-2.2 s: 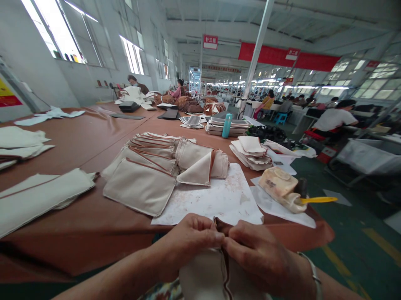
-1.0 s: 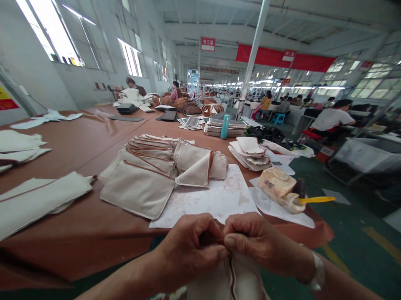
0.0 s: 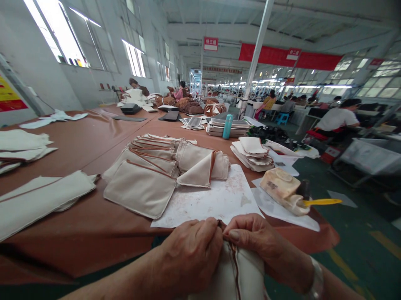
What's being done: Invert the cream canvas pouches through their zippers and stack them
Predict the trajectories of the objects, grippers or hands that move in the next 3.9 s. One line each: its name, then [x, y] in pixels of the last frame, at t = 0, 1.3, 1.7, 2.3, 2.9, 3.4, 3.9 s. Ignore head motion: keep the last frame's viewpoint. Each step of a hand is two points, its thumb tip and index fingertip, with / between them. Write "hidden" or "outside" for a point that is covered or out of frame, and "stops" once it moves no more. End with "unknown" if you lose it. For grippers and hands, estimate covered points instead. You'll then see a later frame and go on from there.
cream canvas pouch with brown trim: [233, 271] [243, 247] [213, 238] [214, 260] [225, 248] [222, 248] [220, 253]
left hand: [217, 245]/[220, 245] [234, 265]/[200, 257] [173, 242]/[182, 240] [227, 257]/[217, 246] [225, 228]/[220, 233] [220, 227]/[218, 235] [232, 231]/[218, 240]
right hand: [230, 236]/[228, 244] [249, 266]/[230, 235] [241, 222]/[239, 229] [223, 228]/[223, 236] [221, 224]/[229, 228] [222, 225]/[224, 228] [233, 237]/[229, 243]

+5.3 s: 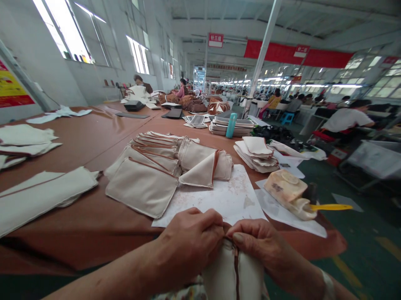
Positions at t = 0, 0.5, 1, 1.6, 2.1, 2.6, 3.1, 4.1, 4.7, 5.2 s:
cream canvas pouch with brown trim: [233, 272] [234, 277] [229, 281] [225, 275] [225, 285] [228, 286] [234, 264] [259, 143] stops
cream canvas pouch with brown trim: [200, 172] [200, 172] [200, 172] [200, 172] [200, 172] [200, 172] [200, 172] [202, 166] [211, 188] [223, 193]
left hand: [220, 237]/[223, 241] [220, 245]/[222, 248] [226, 250]/[223, 251] [218, 235]/[220, 243] [231, 256]/[230, 246] [237, 250]/[218, 260] [228, 252]/[211, 261] [199, 179]/[204, 165] [204, 200]/[204, 195] [204, 170]/[203, 164]
right hand: [232, 238]/[229, 249] [231, 243]/[232, 255] [231, 240]/[235, 256] [228, 238]/[236, 253] [237, 259]/[238, 265] [236, 252]/[242, 263] [241, 237]/[244, 248] [256, 157]/[259, 154] [217, 206]/[212, 194] [240, 205]/[239, 203]

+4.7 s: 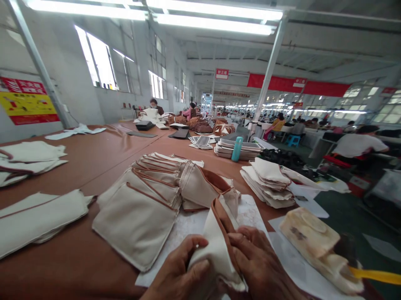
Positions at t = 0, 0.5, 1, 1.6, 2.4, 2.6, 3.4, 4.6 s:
cream canvas pouch with brown trim: [219, 246] [241, 257] outside hidden outside outside outside outside
cream canvas pouch with brown trim: [204, 187] [203, 191] [211, 193] stops
left hand: [209, 267]/[210, 254] [210, 206]/[209, 197] [247, 222]/[251, 222] unknown
right hand: [227, 276]/[221, 255] [264, 290]/[261, 285] outside unknown

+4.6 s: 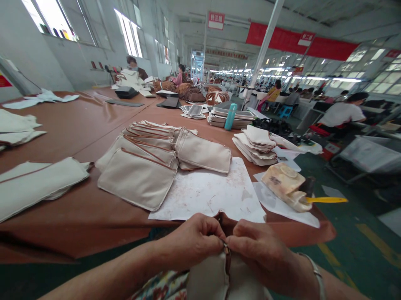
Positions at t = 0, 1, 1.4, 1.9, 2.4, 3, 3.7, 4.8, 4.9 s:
cream canvas pouch with brown trim: [226, 277] [235, 286] [236, 290] [234, 289] [237, 296] outside [224, 294] [231, 293] [232, 295]
left hand: [222, 251]/[223, 252] [241, 249]/[229, 258] [226, 279]/[231, 264] [230, 256]/[232, 259] [219, 266]/[233, 264] [234, 235]/[227, 240] [205, 259]/[208, 246] [232, 251]/[218, 255] [235, 258]/[221, 256]
right hand: [236, 249]/[231, 259] [243, 242]/[249, 259] [240, 257]/[247, 264] [240, 259]/[247, 264] [248, 258]/[250, 262] [246, 258]/[256, 262] [245, 261]/[244, 267] [246, 246]/[248, 266] [244, 254]/[248, 263]

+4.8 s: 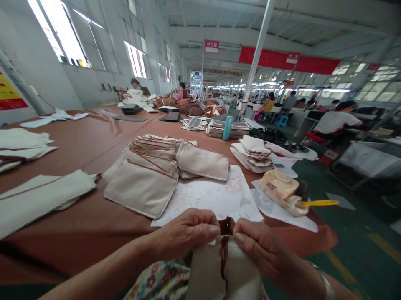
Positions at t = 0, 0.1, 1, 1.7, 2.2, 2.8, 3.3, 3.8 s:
cream canvas pouch with brown trim: [224, 270] [225, 272] [229, 256] [242, 237] [240, 242] [240, 245] [245, 248] [254, 244]
left hand: [223, 235]/[213, 242] [226, 241]/[216, 244] [237, 225]/[230, 236] [241, 225]/[245, 230] [243, 228]/[248, 231] [240, 235]/[249, 239] [246, 238]/[247, 241] [253, 235]/[251, 236]
right hand: [236, 234]/[239, 253] [234, 240]/[239, 250] [237, 231]/[243, 237] [258, 209]/[253, 207] [251, 225]/[246, 230] [252, 226]/[247, 233] [252, 229]/[255, 234] [256, 218]/[261, 232]

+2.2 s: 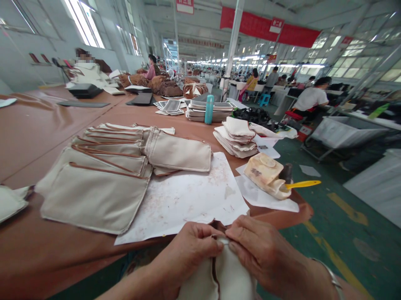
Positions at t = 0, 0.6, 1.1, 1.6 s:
cream canvas pouch with brown trim: [219, 273] [220, 282] [226, 284] [239, 274]
left hand: [223, 251]/[231, 252] [220, 264]/[232, 264] [228, 269]/[229, 271] [237, 261]/[234, 261]
right hand: [234, 244]/[227, 250] [235, 249]/[228, 258] [235, 249]/[239, 257] [240, 234]/[246, 250]

